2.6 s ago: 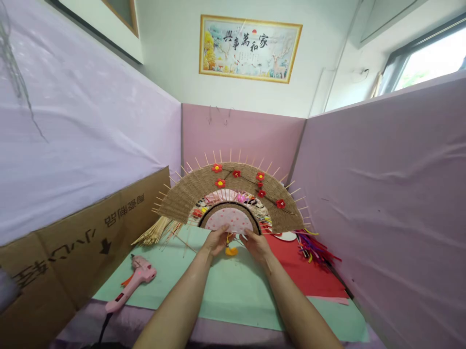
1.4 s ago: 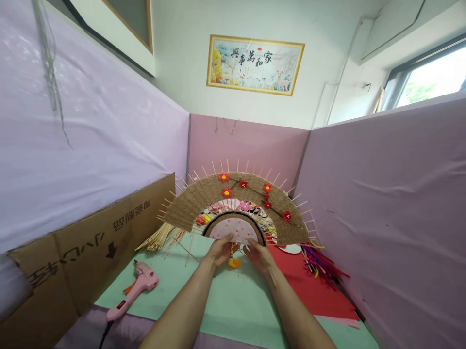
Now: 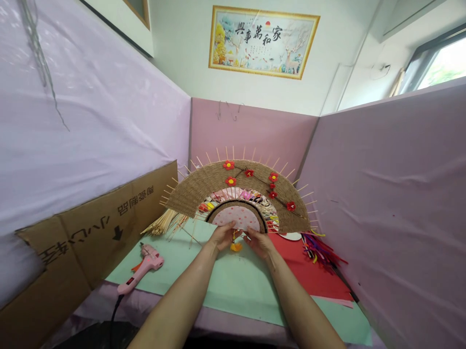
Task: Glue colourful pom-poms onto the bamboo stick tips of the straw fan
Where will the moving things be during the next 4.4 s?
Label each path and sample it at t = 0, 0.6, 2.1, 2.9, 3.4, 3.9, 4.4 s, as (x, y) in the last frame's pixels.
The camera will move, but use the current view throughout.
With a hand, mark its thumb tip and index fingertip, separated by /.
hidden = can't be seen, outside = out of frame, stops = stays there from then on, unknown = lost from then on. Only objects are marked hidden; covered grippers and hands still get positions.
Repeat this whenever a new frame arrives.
left hand: (237, 222)/(234, 223) (238, 222)/(238, 221) (227, 216)/(228, 213) stops

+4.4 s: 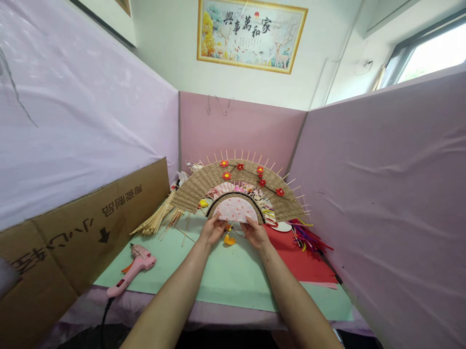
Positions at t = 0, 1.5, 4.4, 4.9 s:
straw fan with red flowers and yellow tassel: (237, 190) (251, 216) (241, 243) (241, 242)
left hand: (220, 212)/(221, 209) (227, 247)/(228, 238) (221, 272)/(220, 258) (222, 264)/(224, 256)
right hand: (245, 217)/(248, 211) (269, 257)/(270, 246) (313, 229)/(307, 225) (305, 221)/(300, 221)

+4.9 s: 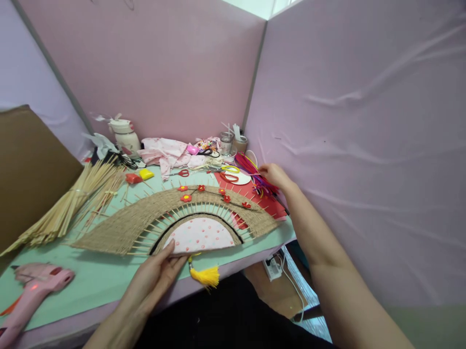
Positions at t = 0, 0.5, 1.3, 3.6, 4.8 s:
left hand: (175, 245)/(178, 233) (168, 254)/(177, 246) (238, 246)/(239, 240) unknown
right hand: (261, 172)/(256, 173) (260, 178)/(256, 178) (256, 184)/(254, 185) (261, 185)/(258, 184) (299, 160)/(303, 159)

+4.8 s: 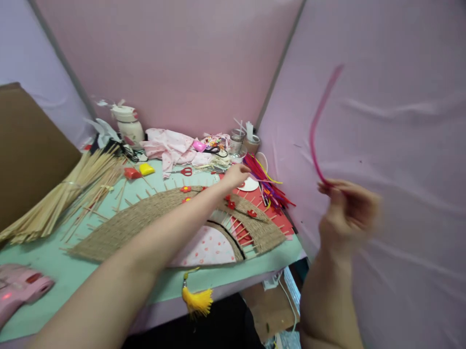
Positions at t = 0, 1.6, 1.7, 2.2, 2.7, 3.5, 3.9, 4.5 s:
light pink pipe cleaner: hidden (262, 183) (259, 185) (232, 181) (200, 210) (212, 216) (224, 214) (222, 232)
left hand: (251, 177)/(254, 175) (267, 180)/(266, 185) (261, 184)/(257, 188) (208, 203)/(207, 208) (190, 236)/(193, 242) (181, 234)/(181, 233) (172, 240)/(176, 246) (166, 241)/(167, 243)
right hand: (331, 187)/(335, 187) (261, 183)/(259, 184) (261, 183)/(259, 184) (258, 188)/(253, 187) (188, 234)/(196, 227) (184, 234)/(193, 228) (175, 241)/(184, 234) (184, 232)/(188, 239)

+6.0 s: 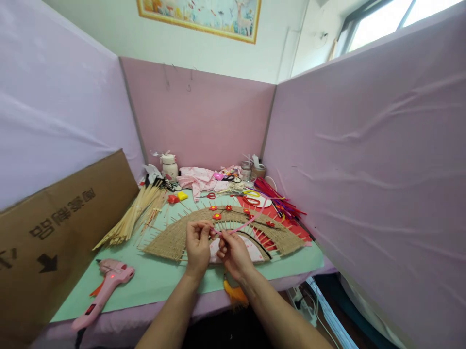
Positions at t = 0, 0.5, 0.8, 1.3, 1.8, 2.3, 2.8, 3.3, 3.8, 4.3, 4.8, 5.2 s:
light pink pipe cleaner: (244, 225) (291, 190) (299, 190) (301, 176) (268, 193) (262, 199) (260, 203) (269, 205) (264, 173) hidden hidden hidden
left hand: (209, 223)/(205, 227) (192, 128)/(171, 115) outside (207, 105)/(207, 107) (227, 202)/(227, 203) (224, 209)/(223, 217) (214, 209)/(217, 215) (221, 211)/(220, 211) (230, 225)/(231, 224) (207, 281)/(201, 266) (192, 268)/(182, 267) (203, 253)/(201, 246)
right hand: (222, 228)/(225, 237) (259, 199)/(260, 207) (273, 199)/(273, 206) (271, 181)/(270, 190) (242, 201)/(242, 211) (240, 207)/(243, 217) (235, 211)/(237, 221) (239, 209)/(241, 216) (263, 185)/(271, 195) (242, 240)/(254, 247) (256, 270)/(257, 269) (261, 256)/(258, 260)

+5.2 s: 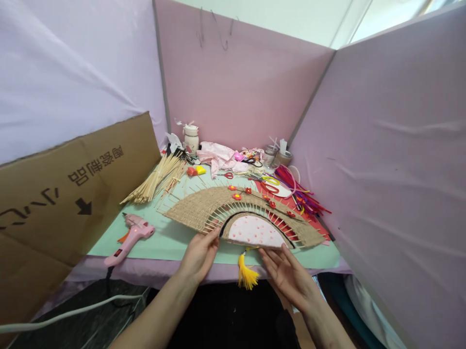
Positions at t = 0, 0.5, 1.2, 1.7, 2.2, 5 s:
straw fan with red flowers and yellow tassel: (249, 210) (244, 209) (247, 160) (243, 161) (242, 162) hidden
left hand: (218, 228)/(217, 220) (202, 233)/(203, 221) (229, 180)/(230, 174) (230, 182)/(229, 176) (230, 184)/(229, 179) unknown
right hand: (277, 243)/(272, 246) (271, 247)/(271, 243) (253, 191)/(255, 187) (254, 191)/(255, 188) (253, 193)/(256, 188) (247, 205)/(256, 167)

